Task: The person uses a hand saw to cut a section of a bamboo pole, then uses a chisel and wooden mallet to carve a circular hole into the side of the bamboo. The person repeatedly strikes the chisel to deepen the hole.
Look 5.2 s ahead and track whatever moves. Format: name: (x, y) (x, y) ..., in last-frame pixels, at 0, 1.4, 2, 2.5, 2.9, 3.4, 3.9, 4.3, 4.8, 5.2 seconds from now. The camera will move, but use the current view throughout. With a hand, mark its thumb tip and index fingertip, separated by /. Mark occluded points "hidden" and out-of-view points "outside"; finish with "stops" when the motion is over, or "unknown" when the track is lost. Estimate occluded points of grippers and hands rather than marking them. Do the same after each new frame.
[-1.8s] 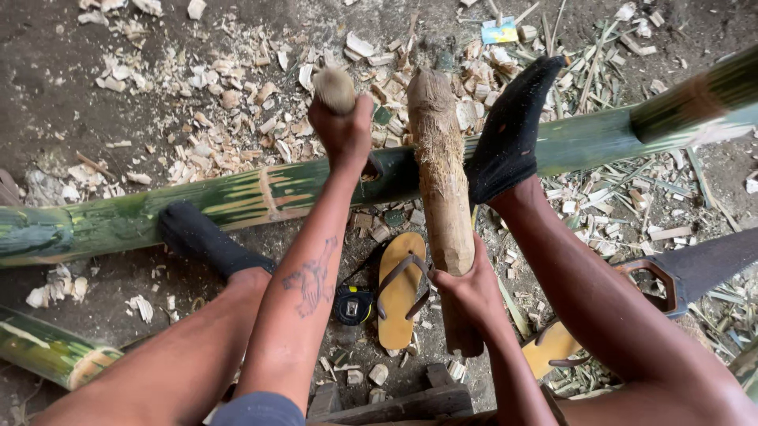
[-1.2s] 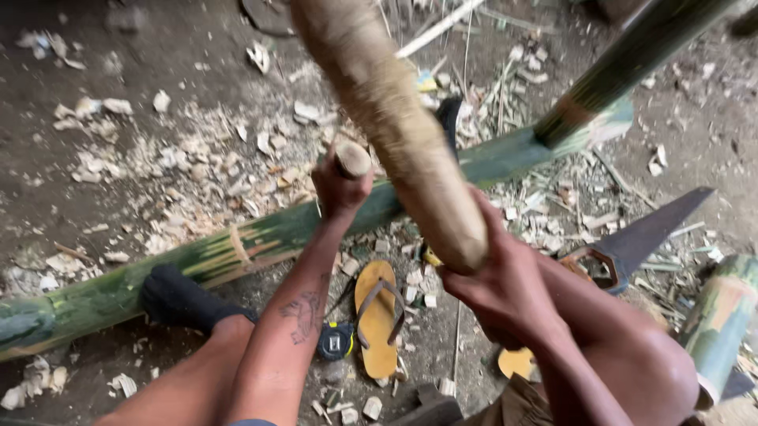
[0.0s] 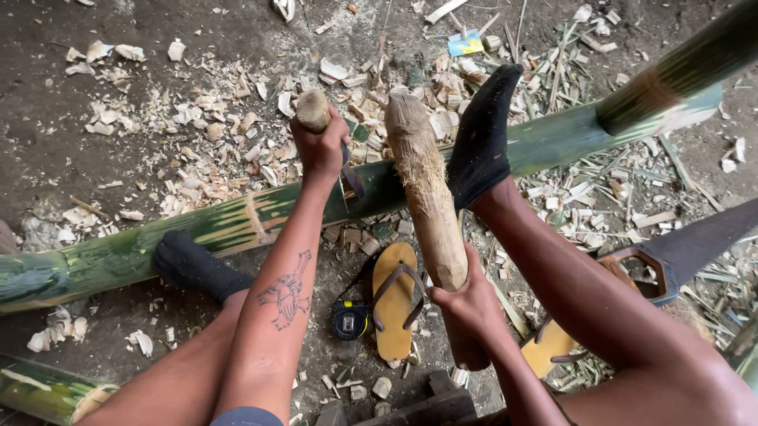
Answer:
thick wooden club mallet: (434, 222) (442, 151) (441, 186) (429, 223) (428, 223) (496, 184) (603, 195) (613, 179) (443, 234) (446, 220)
wooden-handled chisel: (328, 142) (383, 161) (361, 167) (324, 143) (337, 140) (365, 167) (376, 180) (379, 177) (296, 175) (346, 149)
left hand: (336, 115)/(339, 117) (409, 148)/(398, 139) (361, 141)/(356, 140) (335, 112)/(334, 113) (351, 124)/(353, 127) (384, 164)/(382, 156) (394, 178)/(390, 172) (402, 174)/(394, 164) (300, 138)/(301, 150) (366, 145)/(367, 150)
right hand: (436, 290)/(462, 234) (487, 278)/(515, 203) (454, 292)/(492, 226) (429, 296)/(461, 243) (424, 297)/(460, 242) (466, 320)/(533, 239) (493, 339)/(572, 259) (512, 322)/(600, 249) (440, 310)/(476, 253) (440, 314)/(477, 250)

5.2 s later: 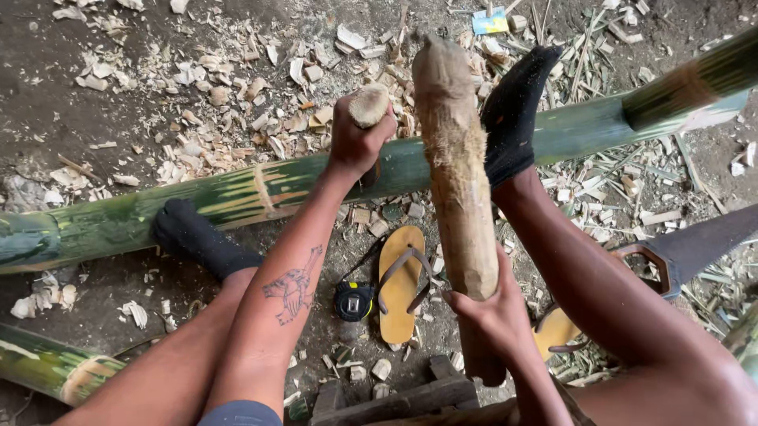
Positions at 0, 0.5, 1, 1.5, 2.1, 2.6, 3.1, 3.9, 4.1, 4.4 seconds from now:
thick wooden club mallet: (462, 207) (504, 165) (492, 180) (430, 172) (445, 222) (439, 213) (440, 211) stops
wooden-handled chisel: (368, 128) (392, 159) (386, 171) (375, 175) (283, 132) (287, 172) (293, 175) (260, 161) (258, 163) (266, 163)
left hand: (389, 125)/(389, 131) (414, 163)/(411, 141) (408, 163)/(403, 141) (395, 174)/(394, 158) (271, 117)/(248, 103) (262, 133)/(263, 134) (269, 138)/(266, 142) (223, 130)/(236, 141) (218, 134)/(231, 147) (230, 138)/(242, 149)
right hand: (452, 300)/(492, 239) (473, 304)/(529, 224) (451, 309)/(513, 220) (437, 306)/(484, 233) (433, 289)/(474, 241) (428, 284)/(467, 237) stops

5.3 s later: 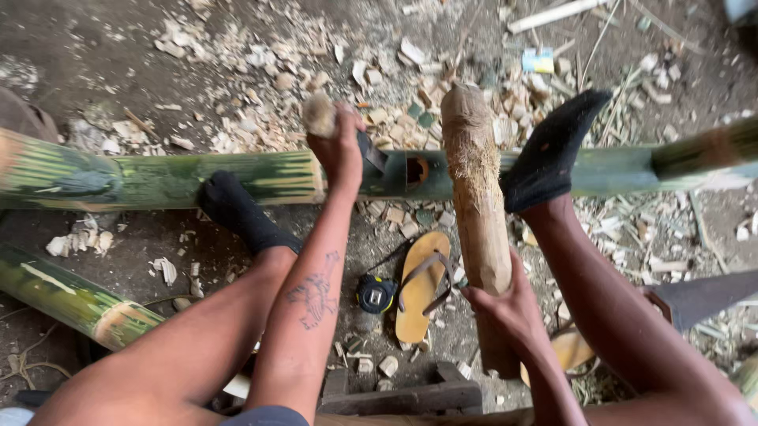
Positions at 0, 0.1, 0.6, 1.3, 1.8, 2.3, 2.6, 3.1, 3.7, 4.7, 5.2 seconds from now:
thick wooden club mallet: (482, 225) (483, 215) (337, 171) (221, 142) (195, 127) (298, 181) (236, 127) (510, 216) (475, 217) (475, 214) (473, 210)
wooden-handled chisel: (341, 136) (345, 138) hidden hidden hidden hidden hidden (419, 164) (431, 177) (348, 143) (355, 143)
left hand: (347, 108)/(347, 112) (347, 114)/(345, 114) (361, 143)/(345, 134) (355, 150)/(341, 139) (353, 145)/(346, 134) (358, 149)/(348, 140) (367, 146)/(349, 140) (420, 135)/(418, 132) (392, 148)/(390, 148) (344, 121)/(333, 112) (352, 118)/(343, 120)
right hand: (465, 290)/(507, 241) (469, 289)/(510, 228) (432, 236)/(394, 147) (378, 231)/(336, 120) (346, 219)/(293, 101) (393, 235)/(355, 145) (389, 222)/(356, 127) (485, 275)/(529, 239) (469, 285)/(508, 243) (462, 284)/(502, 239) (462, 284)/(501, 239)

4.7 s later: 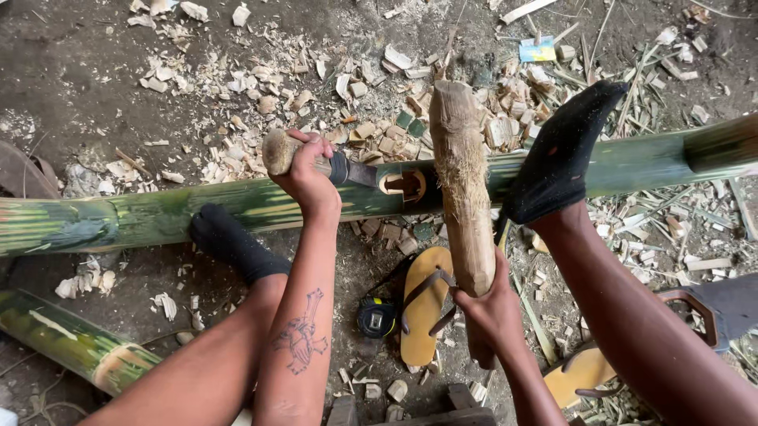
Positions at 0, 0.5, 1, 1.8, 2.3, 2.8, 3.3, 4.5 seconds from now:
thick wooden club mallet: (468, 219) (466, 215) (468, 214) (364, 172) (336, 183) (340, 168) (381, 157) (511, 143)
wooden-handled chisel: (322, 163) (329, 162) (333, 136) hidden hidden hidden hidden (346, 143)
left hand: (316, 141)/(303, 134) (323, 138)/(314, 140) (336, 115)/(330, 113) (371, 146)/(359, 140) (367, 130)/(365, 129) (373, 140)/(357, 130) (403, 146)/(394, 144) (361, 130)/(354, 123)
right hand: (460, 293)/(499, 243) (460, 293)/(498, 242) (460, 291)/(499, 242) (463, 277)/(467, 176) (437, 249)/(426, 139) (436, 239)/(414, 139) (442, 260)/(443, 160) (496, 266)/(561, 169)

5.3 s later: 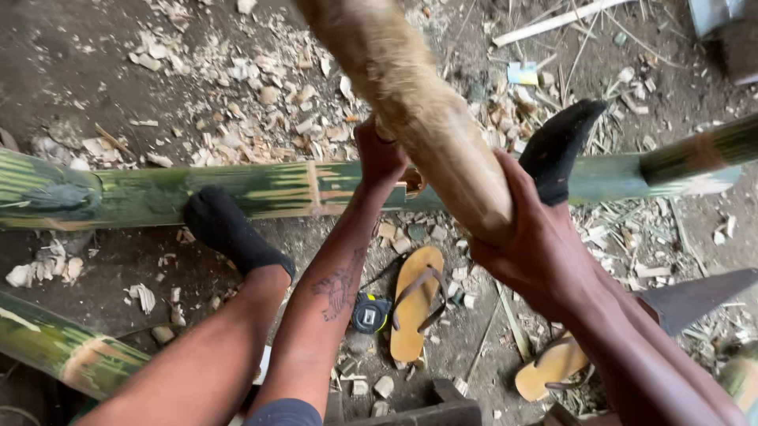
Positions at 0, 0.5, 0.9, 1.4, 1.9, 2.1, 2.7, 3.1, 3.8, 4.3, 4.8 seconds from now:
thick wooden club mallet: (436, 133) (441, 157) (477, 225) (474, 215) (482, 211) (497, 164) (335, 91) (398, 137) (482, 229) (480, 221) (481, 218)
wooden-handled chisel: (384, 140) (371, 137) (357, 134) (359, 152) (357, 153) (344, 157) hidden hidden (448, 159) (419, 111) (420, 112)
left hand: (405, 122)/(404, 116) (434, 154)/(440, 148) (369, 115)/(363, 109) (350, 139)/(347, 136) (352, 131)/(350, 133) (349, 139)/(348, 140) (381, 131)/(366, 123) (393, 130)/(380, 122) (481, 144)/(467, 115) (453, 92)/(444, 85) (449, 91)/(440, 85)
right hand: (477, 245)/(503, 149) (466, 254)/(502, 176) (471, 292)/(516, 242) (467, 288)/(506, 239) (471, 293)/(516, 233) (503, 287)/(562, 197) (441, 259)/(497, 42) (495, 265)/(500, 148) (469, 291)/(509, 241) stops

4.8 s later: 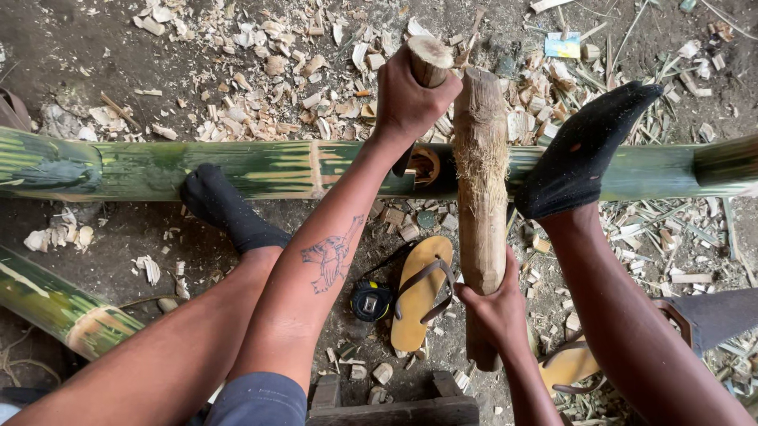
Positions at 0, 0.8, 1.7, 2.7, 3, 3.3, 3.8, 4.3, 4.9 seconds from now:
thick wooden club mallet: (482, 217) (441, 132) (709, 100) (570, 188) (544, 187) (550, 193) (410, 152) (366, 155) (426, 186)
wooden-handled chisel: (417, 101) (386, 126) (374, 133) (378, 133) (385, 116) (376, 115) (360, 157) hidden hidden
left hand: (449, 79)/(440, 72) (409, 130)/(405, 125) (401, 125)/(395, 123) (419, 113)/(397, 85) (415, 86)/(404, 75) (401, 106)/(395, 104) (392, 139)/(384, 135) (404, 143)/(392, 145) (409, 143)/(402, 133)
right hand: (463, 289)/(512, 245) (472, 278)/(531, 157) (433, 261)/(446, 132) (515, 329)/(579, 248) (500, 337)/(561, 255) (506, 349)/(570, 263) (474, 300)/(513, 192) (445, 294)/(460, 173) (449, 304)/(487, 210)

